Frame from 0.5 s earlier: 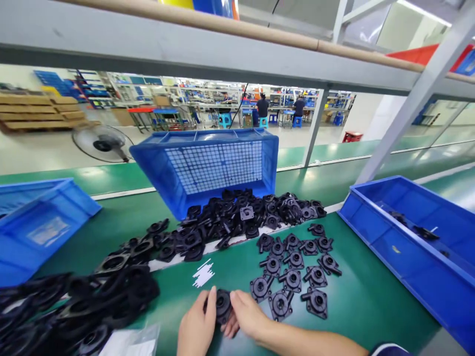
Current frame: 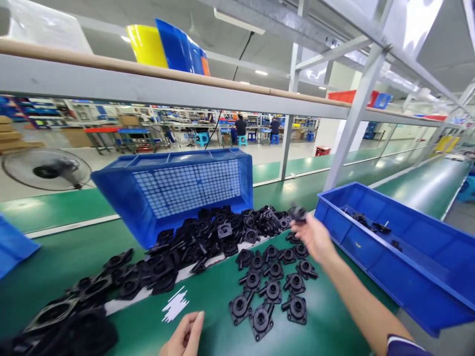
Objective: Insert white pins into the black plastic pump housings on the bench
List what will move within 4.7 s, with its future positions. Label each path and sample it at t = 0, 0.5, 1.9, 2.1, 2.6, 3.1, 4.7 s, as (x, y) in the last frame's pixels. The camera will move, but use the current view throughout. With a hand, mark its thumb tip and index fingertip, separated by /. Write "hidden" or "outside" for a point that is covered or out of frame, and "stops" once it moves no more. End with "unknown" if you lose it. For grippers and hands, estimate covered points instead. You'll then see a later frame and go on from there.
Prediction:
black plastic pump housing: (240, 307) (240, 307) (221, 315) (199, 313) (179, 319) (206, 319) (207, 320)
white pin: hidden hidden hidden hidden (222, 299) (211, 322) (212, 323)
right hand: (308, 214)/(297, 218) (366, 204)/(359, 205) (185, 276)/(177, 280) (205, 277)/(205, 282) (222, 301)/(220, 304) (211, 327)/(209, 335) (211, 327)/(212, 332)

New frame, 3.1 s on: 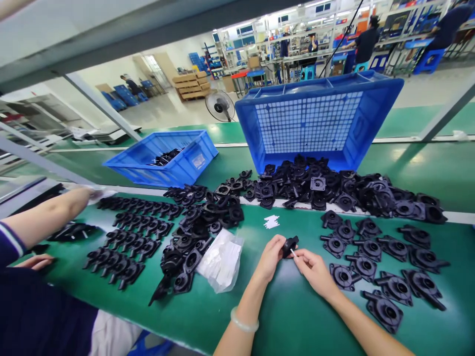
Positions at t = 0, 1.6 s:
left hand: (286, 239)/(285, 246) (288, 240)/(295, 241)

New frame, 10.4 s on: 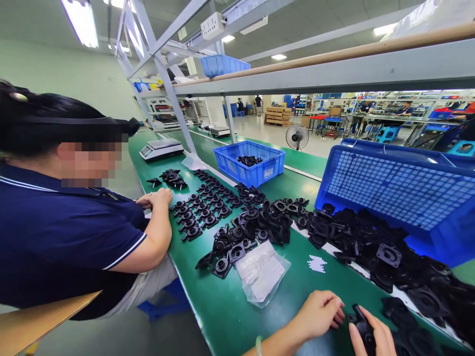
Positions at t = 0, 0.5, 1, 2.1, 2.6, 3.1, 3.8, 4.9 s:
black plastic pump housing: hidden hidden outside (397, 334) (363, 317) (333, 301) (307, 266) (313, 272)
left hand: (337, 302)/(344, 312) (334, 295)/(338, 300) (343, 304)/(342, 310) (341, 310)/(341, 315) (338, 311)/(344, 312) (334, 289)/(348, 297) (301, 256)/(308, 256) (308, 261)/(313, 265)

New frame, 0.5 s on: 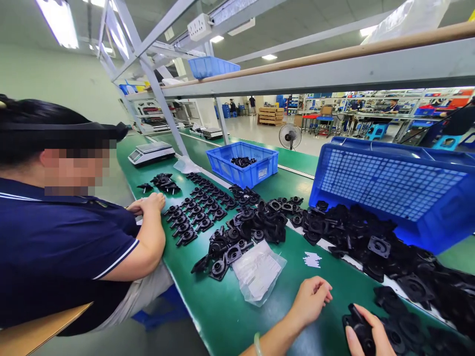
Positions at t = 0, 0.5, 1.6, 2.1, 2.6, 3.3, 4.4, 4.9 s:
black plastic pump housing: hidden (404, 349) (387, 320) (356, 306) (327, 294) (302, 262) (308, 268) (304, 275)
white pin: hidden hidden hidden hidden hidden hidden (325, 274) (338, 283)
left hand: (328, 288)/(332, 293) (337, 296)/(336, 302) (335, 302)/(336, 307) (332, 303)/(338, 304) (327, 282)/(341, 289) (295, 253)/(302, 253) (302, 258)/(308, 261) (298, 258)/(307, 262)

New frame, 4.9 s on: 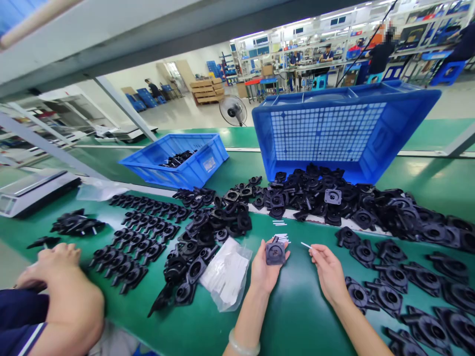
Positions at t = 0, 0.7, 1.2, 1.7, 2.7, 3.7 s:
black plastic pump housing: (275, 253) (286, 257) (286, 254) (290, 256) (308, 262) (309, 292)
white pin: (306, 245) (291, 261) (293, 258) hidden hidden hidden
left hand: (266, 240)/(275, 239) (279, 244)/(285, 240) (285, 246)/(288, 241) (294, 253)/(292, 242) (317, 287)/(314, 255) (288, 255)/(290, 250)
right hand: (313, 250)/(311, 248) (299, 263)/(295, 263) (299, 262)/(294, 261) (299, 264)/(292, 263) unknown

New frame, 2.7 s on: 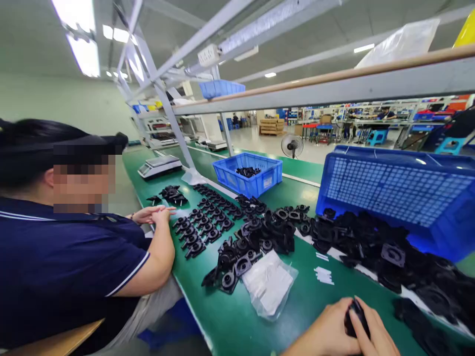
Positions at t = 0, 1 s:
black plastic pump housing: (355, 318) (358, 353)
left hand: (367, 355)/(365, 315) (333, 298)/(335, 294)

